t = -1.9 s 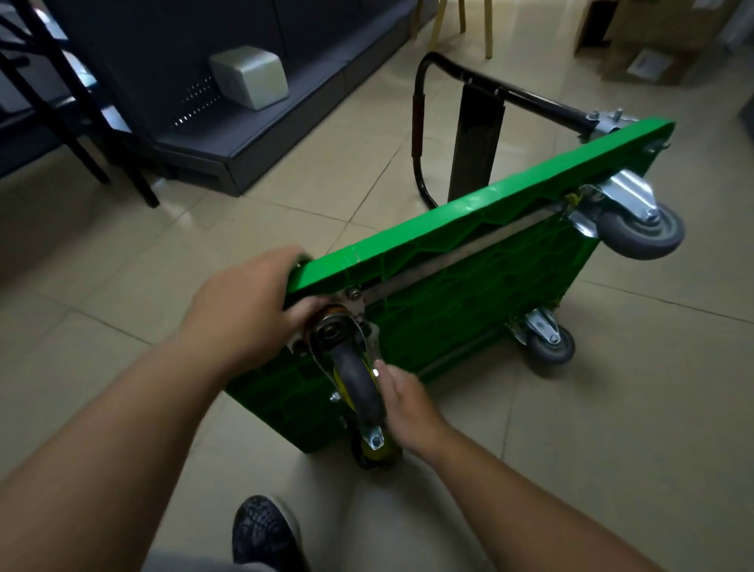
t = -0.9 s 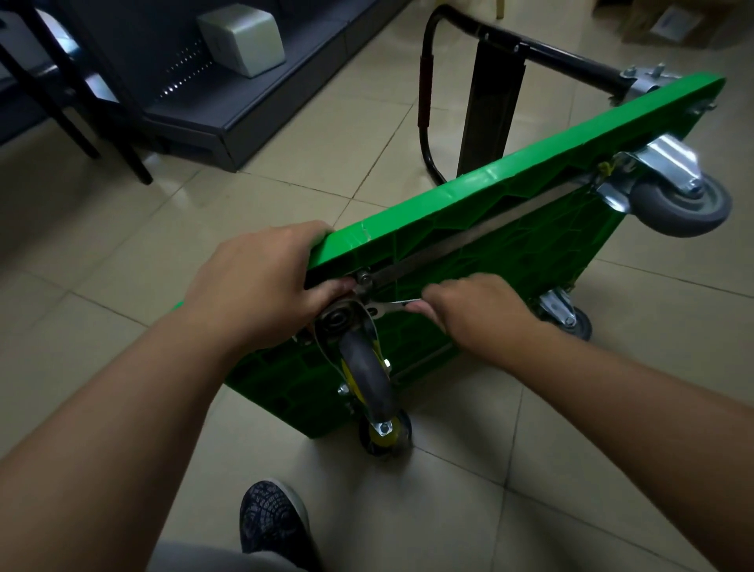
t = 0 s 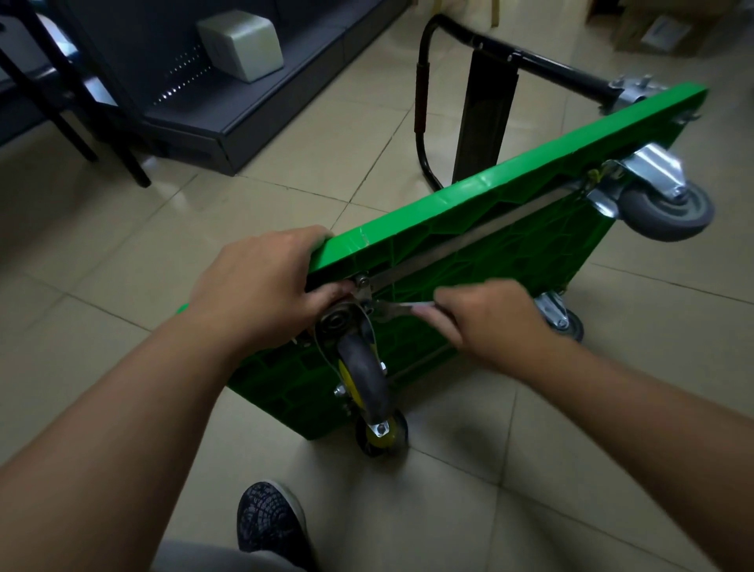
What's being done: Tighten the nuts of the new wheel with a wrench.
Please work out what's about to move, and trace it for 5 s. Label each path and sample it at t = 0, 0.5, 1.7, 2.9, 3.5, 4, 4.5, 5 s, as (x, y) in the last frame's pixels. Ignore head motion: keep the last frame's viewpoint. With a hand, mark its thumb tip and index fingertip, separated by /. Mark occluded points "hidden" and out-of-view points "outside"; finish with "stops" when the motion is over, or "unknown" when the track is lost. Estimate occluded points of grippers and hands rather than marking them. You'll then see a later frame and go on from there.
silver open-end wrench: (415, 308) (404, 282) (380, 334) (406, 292) (409, 294) (410, 297) (404, 297) (408, 291)
left hand: (353, 279)/(332, 253) (353, 280)/(330, 256) (347, 281)/(374, 204) (333, 288)/(366, 222) stops
right hand: (420, 305)/(456, 319) (405, 278)/(444, 269) (372, 337)/(390, 381) (410, 286)/(451, 287) (394, 392)/(426, 410) (406, 294)/(458, 299) (403, 292)/(449, 293) (404, 288)/(455, 284)

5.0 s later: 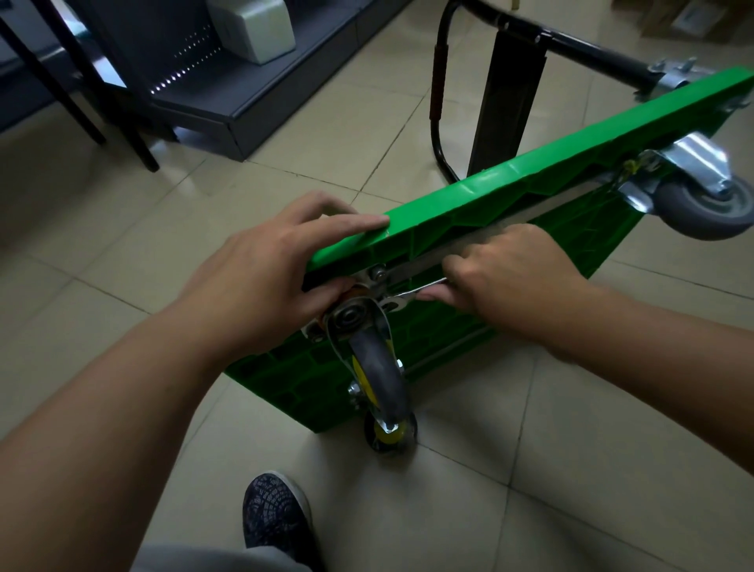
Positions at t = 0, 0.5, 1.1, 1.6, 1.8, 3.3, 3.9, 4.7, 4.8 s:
silver open-end wrench: (426, 287) (419, 288) (396, 330) (444, 319) (439, 286) (414, 302) (417, 375) (425, 276) (434, 280)
right hand: (423, 283)/(476, 280) (417, 285)/(467, 284) (386, 325)/(406, 364) (460, 319)/(463, 309) (456, 280)/(460, 270) (428, 301)/(448, 299) (423, 373)/(445, 390) (442, 263)/(464, 254) (448, 264)/(469, 255)

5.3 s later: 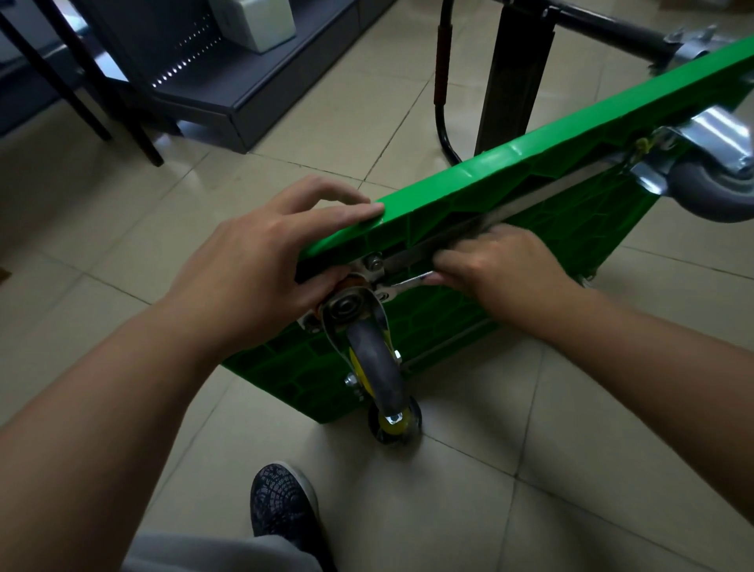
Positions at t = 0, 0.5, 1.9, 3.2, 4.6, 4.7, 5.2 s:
silver open-end wrench: (415, 282) (393, 345) (388, 328) (418, 281) (418, 279) (418, 283) (391, 327)
right hand: (430, 270)/(453, 272) (396, 355)/(401, 383) (378, 337)/(366, 366) (432, 271)/(456, 261) (429, 273)/(452, 254) (429, 275)/(452, 262) (368, 345)/(371, 353)

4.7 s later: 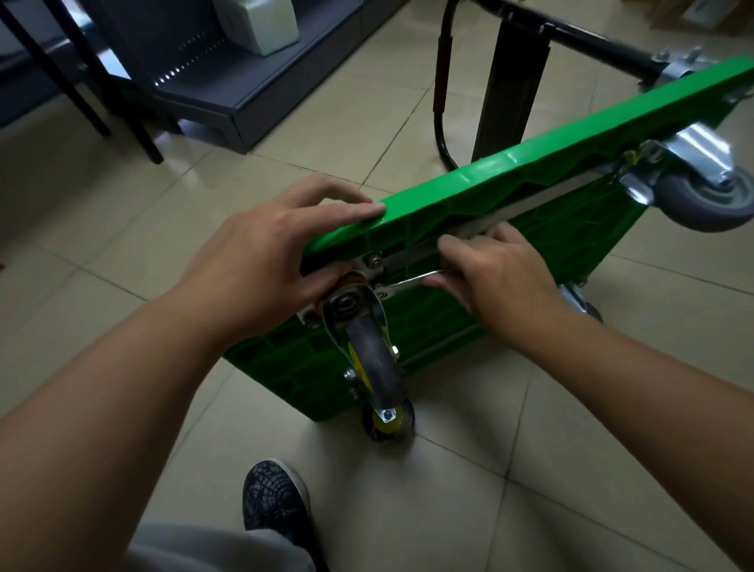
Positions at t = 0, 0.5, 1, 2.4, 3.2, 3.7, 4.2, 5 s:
silver open-end wrench: (415, 282) (387, 325) (436, 297) (445, 401) (412, 265) (410, 303) (428, 371) (420, 273)
right hand: (426, 275)/(449, 263) (364, 342)/(368, 350) (447, 293)/(473, 283) (439, 396)/(467, 387) (423, 254)/(439, 226) (414, 308)/(439, 314) (429, 366)/(461, 374) (429, 270)/(458, 249)

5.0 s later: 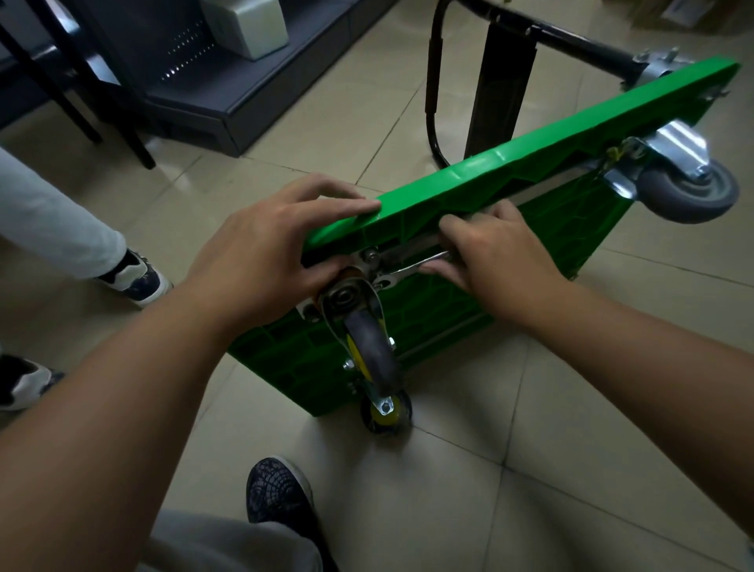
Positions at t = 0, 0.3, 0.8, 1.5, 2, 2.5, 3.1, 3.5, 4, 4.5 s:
silver open-end wrench: (415, 268) (410, 277) (409, 300) (428, 273) (410, 264) (408, 268) (408, 271) (407, 274) (469, 242) (376, 209)
left hand: (351, 258)/(381, 198) (349, 259)/(378, 201) (350, 264)/(381, 203) (347, 255)/(381, 196) (348, 254)/(380, 194) (350, 256)/(380, 195) (348, 256)/(381, 193) (348, 257)/(380, 195) (342, 259)/(371, 198) (326, 261)/(354, 207)
right hand: (422, 264)/(450, 244) (417, 273)/(444, 264) (416, 308)/(442, 316) (436, 272)/(465, 258) (415, 263)/(442, 242) (410, 255)/(440, 239) (413, 258)/(443, 243) (412, 257)/(438, 254) (472, 234)/(509, 240) (393, 176)/(405, 168)

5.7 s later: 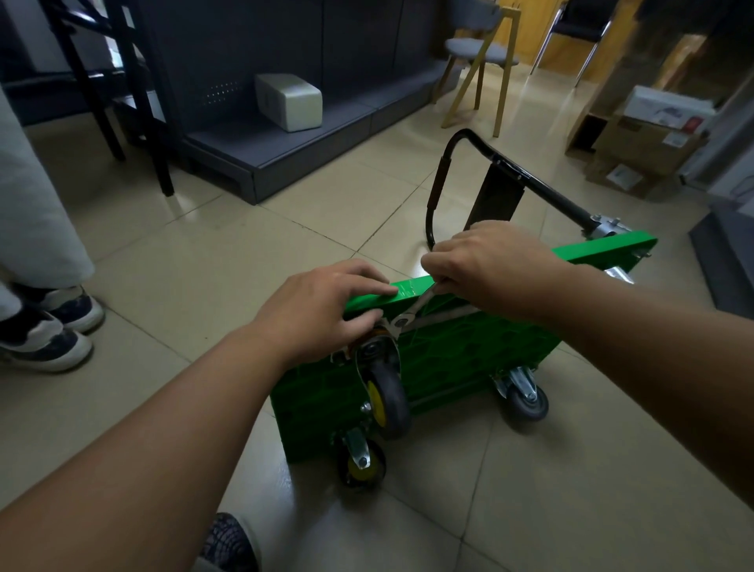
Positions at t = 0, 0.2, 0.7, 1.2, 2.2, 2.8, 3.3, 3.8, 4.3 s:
silver open-end wrench: (421, 303) (421, 304) (419, 306) (421, 304) (353, 307) (356, 317) stops
left hand: (381, 309)/(400, 286) (383, 305)/(400, 285) (378, 306)/(398, 288) (378, 305)/(399, 284) (307, 336)/(336, 290) (306, 321)/(335, 287) stops
right hand: (435, 279)/(446, 277) (431, 287)/(448, 274) (430, 293)/(449, 276) (425, 295)/(443, 275) (353, 299)/(372, 272) (362, 305)/(380, 282) (365, 304)/(384, 280) (355, 305)/(396, 284) (365, 303)/(405, 290)

